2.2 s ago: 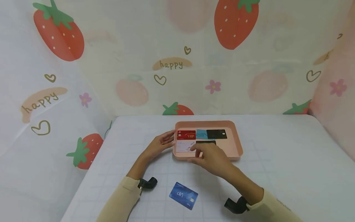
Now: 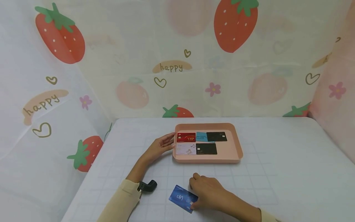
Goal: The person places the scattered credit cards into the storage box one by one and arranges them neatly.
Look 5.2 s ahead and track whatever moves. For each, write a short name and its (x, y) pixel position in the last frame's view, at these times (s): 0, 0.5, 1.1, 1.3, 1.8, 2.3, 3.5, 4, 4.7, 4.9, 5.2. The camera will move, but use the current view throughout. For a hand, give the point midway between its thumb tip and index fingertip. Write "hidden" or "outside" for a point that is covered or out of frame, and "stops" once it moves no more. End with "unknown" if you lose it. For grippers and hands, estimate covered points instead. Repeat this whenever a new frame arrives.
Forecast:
dark blue VIP card: (184, 199) (183, 198) (182, 201) (181, 201) (180, 202) (178, 203) (187, 173) (195, 160) (209, 145) (211, 144) (214, 145)
right hand: (188, 193) (188, 195) (187, 196) (187, 197) (185, 194) (182, 192) (189, 164) (197, 153) (210, 140) (213, 139) (216, 138)

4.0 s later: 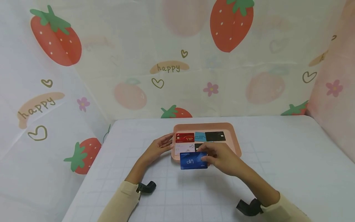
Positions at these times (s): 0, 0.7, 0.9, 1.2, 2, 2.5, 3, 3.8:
dark blue VIP card: (194, 160) (207, 146) (210, 144) (213, 145) (217, 146) stops
right hand: (196, 154) (209, 140) (212, 139) (214, 138) (216, 139) (216, 138) (217, 140) (218, 140)

